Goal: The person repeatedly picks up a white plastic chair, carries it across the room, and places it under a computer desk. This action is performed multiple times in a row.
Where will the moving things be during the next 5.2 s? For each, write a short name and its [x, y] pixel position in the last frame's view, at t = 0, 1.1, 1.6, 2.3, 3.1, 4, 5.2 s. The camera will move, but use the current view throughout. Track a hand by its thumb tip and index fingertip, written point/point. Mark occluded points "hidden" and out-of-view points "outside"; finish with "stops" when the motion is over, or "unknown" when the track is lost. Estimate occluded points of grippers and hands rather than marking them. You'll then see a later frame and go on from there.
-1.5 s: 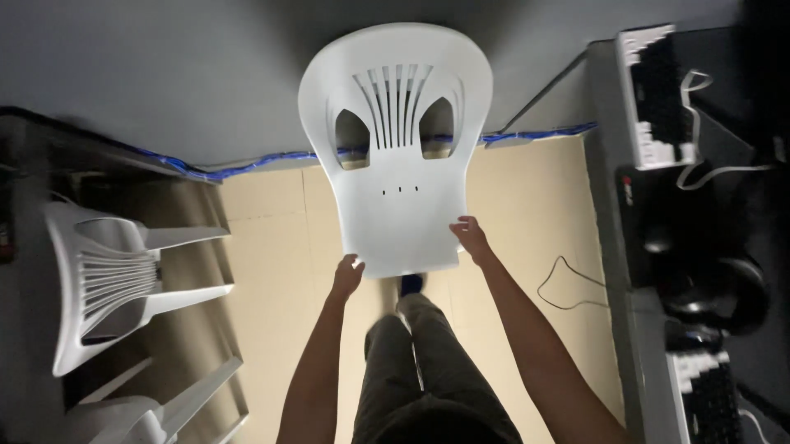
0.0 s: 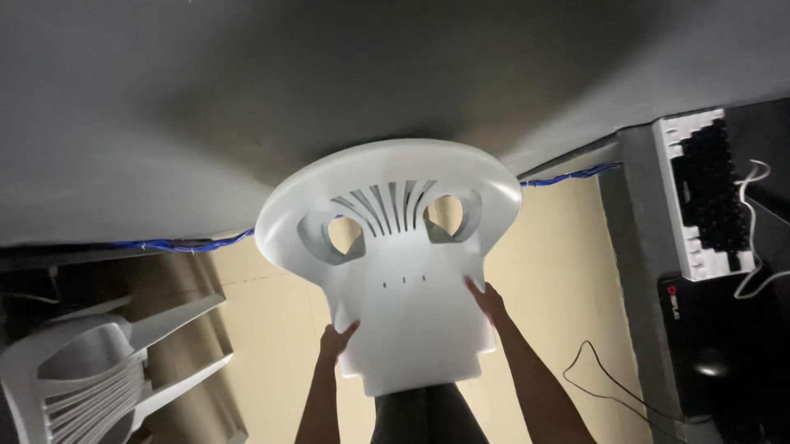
white plastic chair: [401, 257] [387, 292] [373, 369] outside outside outside outside
left hand: [361, 321]/[339, 327] [311, 249]/[327, 262] [297, 330]/[315, 319] outside outside outside outside
right hand: [466, 278]/[481, 282] [457, 338]/[476, 331] [436, 351]/[442, 327] outside outside outside outside

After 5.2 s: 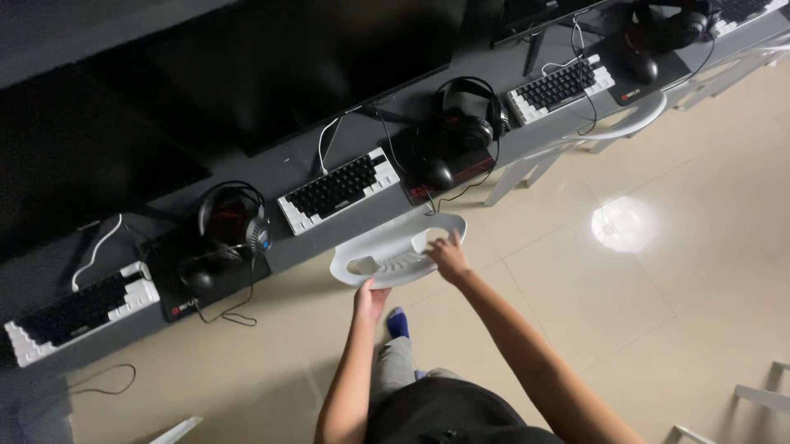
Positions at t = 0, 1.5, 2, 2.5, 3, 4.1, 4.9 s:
white plastic chair: [397, 253] [445, 202] [445, 202] [445, 202] hidden hidden hidden
white plastic chair: [173, 433] [173, 433] [173, 433] [173, 433] [173, 433] outside outside
left hand: [372, 276]/[380, 268] [395, 268]/[399, 260] [306, 355]/[306, 343] outside outside outside outside
right hand: [440, 259]/[423, 251] [420, 258]/[411, 250] [315, 342]/[304, 340] outside [114, 430]/[117, 426] [102, 402]/[119, 373] [107, 398]/[122, 373]

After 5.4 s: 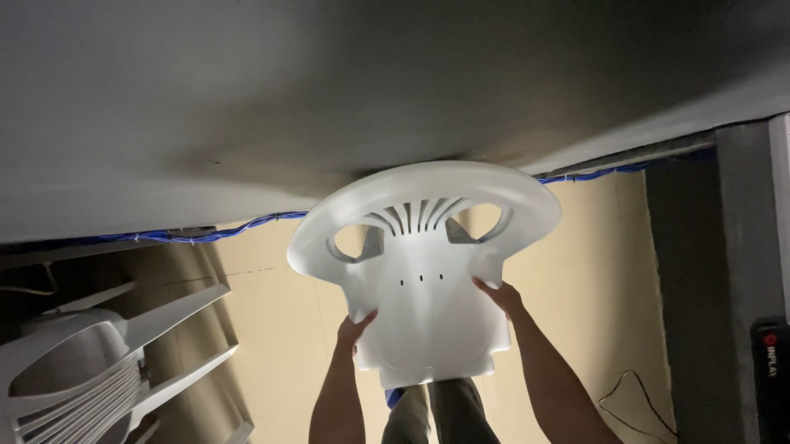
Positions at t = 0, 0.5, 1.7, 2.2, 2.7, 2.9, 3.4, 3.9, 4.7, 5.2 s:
white plastic chair: [420, 255] [423, 260] [424, 260] [422, 269] [409, 271] [405, 266] [411, 251] [412, 249] [405, 258] [408, 246]
left hand: [375, 311]/[362, 309] [375, 318]/[360, 315] [378, 317]/[367, 321] [376, 318]/[359, 326] [364, 316]/[346, 316] [371, 265]/[365, 258] [375, 245]/[373, 240] [360, 288]/[337, 291] [335, 303]/[344, 311] [330, 295]/[342, 296]
right hand: [474, 282]/[491, 279] [475, 288]/[484, 288] [476, 290]/[489, 300] [476, 294]/[483, 295] [465, 304]/[485, 307] [471, 283]/[492, 278] [407, 261]/[409, 256] [444, 271]/[452, 264] [488, 272]/[475, 277] [488, 263]/[474, 264]

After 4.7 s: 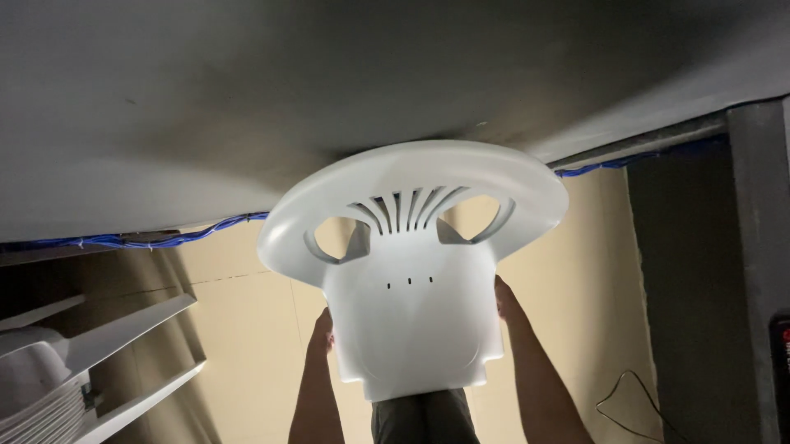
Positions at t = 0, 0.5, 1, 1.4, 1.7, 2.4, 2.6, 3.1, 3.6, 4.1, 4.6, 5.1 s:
white plastic chair: [410, 254] [413, 242] [403, 242] [410, 243] [407, 256] [390, 350] [382, 423] outside outside outside outside outside
left hand: [338, 301]/[347, 310] [333, 294]/[344, 295] [350, 288]/[332, 292] [368, 199]/[348, 181] [348, 204]/[369, 208] [306, 291]/[324, 269] [275, 359]/[298, 315] outside outside outside outside outside
right hand: [495, 268]/[482, 273] [494, 259]/[480, 261] [491, 273]/[486, 275] [492, 275]/[487, 280] [456, 283]/[459, 282] [465, 304]/[466, 278] [470, 371]/[472, 334] outside outside outside outside outside

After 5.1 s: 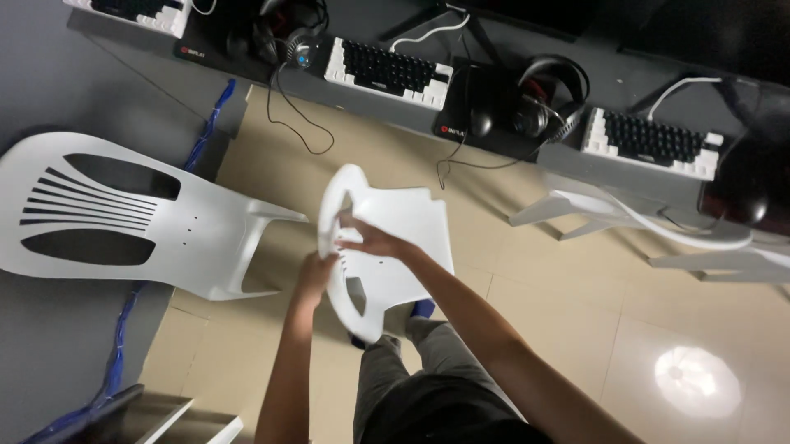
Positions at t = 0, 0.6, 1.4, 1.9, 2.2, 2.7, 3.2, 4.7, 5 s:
white plastic chair: [380, 253] [384, 208] [420, 170] [437, 158] [441, 158] [437, 165] [422, 177] stops
white plastic chair: [160, 224] [160, 224] [160, 224] [160, 224] [160, 224] [160, 224] [160, 224] [163, 274] [190, 267]
left hand: [336, 255]/[338, 260] [345, 222]/[344, 219] [419, 176]/[424, 175] [425, 170]/[423, 171] [415, 156]/[414, 152] [410, 155]/[412, 155] [384, 197]/[387, 196] [96, 305]/[73, 308] [123, 289]/[92, 290]
right hand: [338, 245]/[336, 218] [414, 259]/[380, 236] [468, 192]/[457, 190] [464, 167]/[453, 167] [461, 165]/[454, 160] [456, 170]/[448, 165] [414, 213]/[410, 200] [131, 277]/[139, 283] [153, 269]/[157, 275]

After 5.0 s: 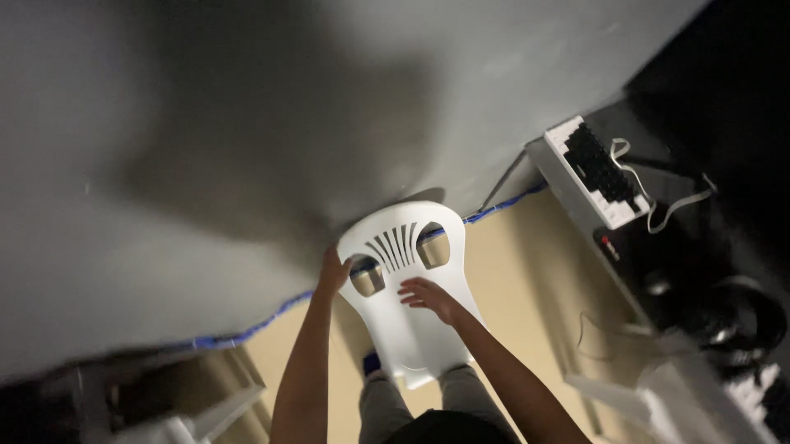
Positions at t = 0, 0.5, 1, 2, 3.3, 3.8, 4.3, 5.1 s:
white plastic chair: [405, 281] [442, 302] [469, 319] [523, 252] [526, 200] [542, 216] [556, 218] [564, 217]
left hand: [354, 256]/[336, 237] [390, 272]/[367, 274] [462, 317]/[431, 317] [511, 239]/[513, 235] [496, 212]/[497, 206] [514, 203]/[519, 208] [533, 211]/[533, 212] [547, 210]/[552, 214]
right hand: [410, 283]/[401, 283] [426, 323]/[416, 322] [438, 305]/[417, 305] [504, 260]/[486, 274] [521, 234]/[532, 213] [544, 243]/[552, 234] [581, 254]/[585, 255] [601, 270]/[607, 269]

